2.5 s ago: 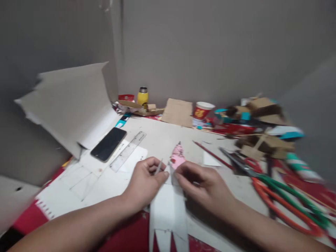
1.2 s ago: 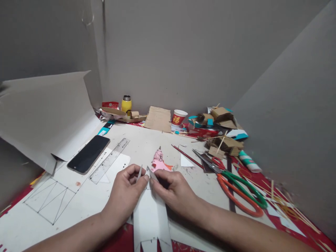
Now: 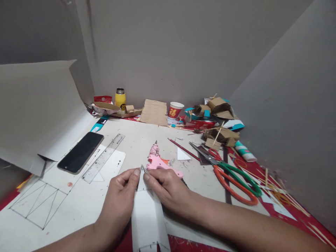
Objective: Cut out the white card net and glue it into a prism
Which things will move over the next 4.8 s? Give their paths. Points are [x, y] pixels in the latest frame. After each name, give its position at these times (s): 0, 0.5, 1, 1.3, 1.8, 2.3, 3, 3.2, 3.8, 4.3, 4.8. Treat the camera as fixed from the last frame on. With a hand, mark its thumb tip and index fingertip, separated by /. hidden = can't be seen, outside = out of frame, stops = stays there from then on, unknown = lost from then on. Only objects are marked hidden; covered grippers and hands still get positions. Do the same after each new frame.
white card net: [147, 216] [148, 218] [149, 218] [149, 218] [149, 220] [150, 220] [149, 219] [149, 219] [149, 219] [149, 220] [139, 213]
left hand: [143, 170]/[150, 175] [143, 171]/[150, 180] [142, 173]/[150, 180] [142, 173]/[151, 183] [143, 172]/[154, 176] [144, 174]/[151, 169] [143, 175]/[147, 170] [142, 177]/[140, 173] [143, 176]/[147, 171] [146, 173]/[154, 171] [139, 166]/[146, 161]
right hand: [145, 176]/[153, 191] [145, 177]/[157, 193] [147, 177]/[158, 191] [147, 178]/[159, 192] [146, 179]/[161, 193] [147, 178]/[159, 193] [147, 179]/[154, 194] [147, 180]/[157, 194] [150, 178]/[155, 192] [150, 179]/[155, 189] [168, 182]/[175, 179]

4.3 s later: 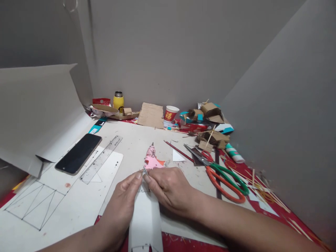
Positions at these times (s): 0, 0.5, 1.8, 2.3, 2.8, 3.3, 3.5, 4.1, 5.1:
white card net: [145, 217] [137, 210] [133, 208] [133, 208] [134, 208] [134, 208] [134, 208] [134, 209] [137, 214]
pink hot glue gun: [153, 161] [153, 161] [170, 198] [160, 190] [159, 189] [159, 190] [158, 192] [165, 160] [159, 152]
left hand: [143, 173]/[151, 171] [137, 165]/[144, 162] [133, 163]/[142, 161] [132, 164]/[142, 160] [134, 165]/[141, 164] [134, 164]/[142, 163] [135, 164]/[143, 161] [133, 165]/[142, 163] [140, 168]/[147, 168]
right hand: [147, 178]/[151, 189] [164, 182]/[170, 179] [168, 206]/[171, 211] [161, 203]/[165, 205] [161, 199]/[166, 205] [160, 199]/[167, 206] [159, 204]/[167, 208] [167, 168]/[172, 171] [141, 170]/[140, 172]

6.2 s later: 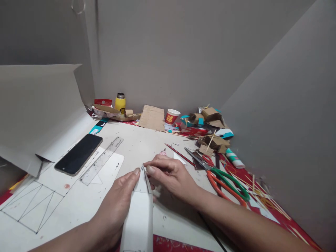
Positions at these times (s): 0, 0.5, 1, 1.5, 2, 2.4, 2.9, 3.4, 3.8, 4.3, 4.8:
white card net: [139, 218] [140, 217] [138, 211] [134, 200] [138, 201] [142, 202] [142, 206] [142, 209] [142, 210] [143, 208] [145, 210]
left hand: [143, 172]/[151, 183] [140, 169]/[143, 171] [135, 164]/[141, 166] [127, 158]/[137, 159] [134, 161]/[143, 161] [138, 164]/[142, 155] [138, 169]/[144, 163] [137, 169]/[143, 165] [136, 170]/[141, 168] [137, 171]/[142, 166] [137, 170]/[138, 167]
right hand: [148, 169]/[142, 171] [145, 179]/[138, 182] [142, 183]/[138, 163] [135, 187]/[127, 181] [136, 172]/[126, 170] [139, 168]/[137, 178] [140, 170]/[143, 182] [141, 171]/[140, 181] [140, 172]/[135, 180] [140, 172]/[136, 182] [142, 173]/[144, 185]

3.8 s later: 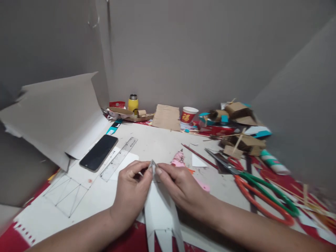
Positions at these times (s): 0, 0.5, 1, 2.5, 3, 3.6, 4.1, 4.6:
white card net: [160, 208] [161, 206] [163, 208] [162, 211] [164, 211] [166, 209] [167, 211] [167, 213]
left hand: [152, 169]/[158, 167] [153, 169]/[158, 165] [154, 168]/[155, 166] [157, 171]/[156, 171] [157, 170]/[156, 169] [157, 165]/[159, 162] stops
right hand: [156, 171]/[152, 178] [157, 171]/[153, 180] [159, 172]/[161, 184] [158, 172]/[162, 187] stops

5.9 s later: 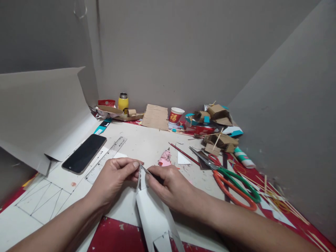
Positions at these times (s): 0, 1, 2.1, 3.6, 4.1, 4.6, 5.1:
white card net: [154, 213] [150, 210] [150, 213] [144, 215] [148, 218] [151, 225] [150, 220]
left hand: [143, 163]/[145, 166] [142, 166]/[141, 171] [142, 168]/[147, 168] [138, 170]/[141, 171] [140, 171]/[138, 173] [141, 174]/[136, 176] [133, 165]/[131, 169]
right hand: [150, 177]/[156, 189] [149, 175]/[154, 187] [149, 178]/[156, 187] [144, 178]/[143, 189] [144, 180]/[145, 192] [142, 183]/[147, 197] [142, 197]/[138, 197]

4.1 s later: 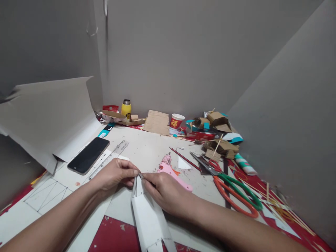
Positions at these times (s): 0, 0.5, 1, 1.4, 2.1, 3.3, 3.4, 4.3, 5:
white card net: [149, 218] [151, 225] [150, 220] [149, 216] [144, 217] [160, 208] [159, 209] [155, 199] [145, 201]
left hand: [142, 172]/[140, 174] [143, 175]/[138, 177] [135, 166]/[133, 170] [139, 168]/[135, 171] [141, 172]/[140, 178] [140, 163]/[137, 172] [140, 164]/[137, 172] [146, 167]/[153, 170] [143, 164]/[154, 167]
right hand: [145, 182]/[146, 193] [144, 184]/[148, 198] [144, 196]/[139, 197] [143, 195]/[142, 194] [141, 195]/[139, 195] [141, 191]/[133, 171] [142, 191]/[131, 176] [149, 157]/[149, 150] [153, 165]/[150, 176]

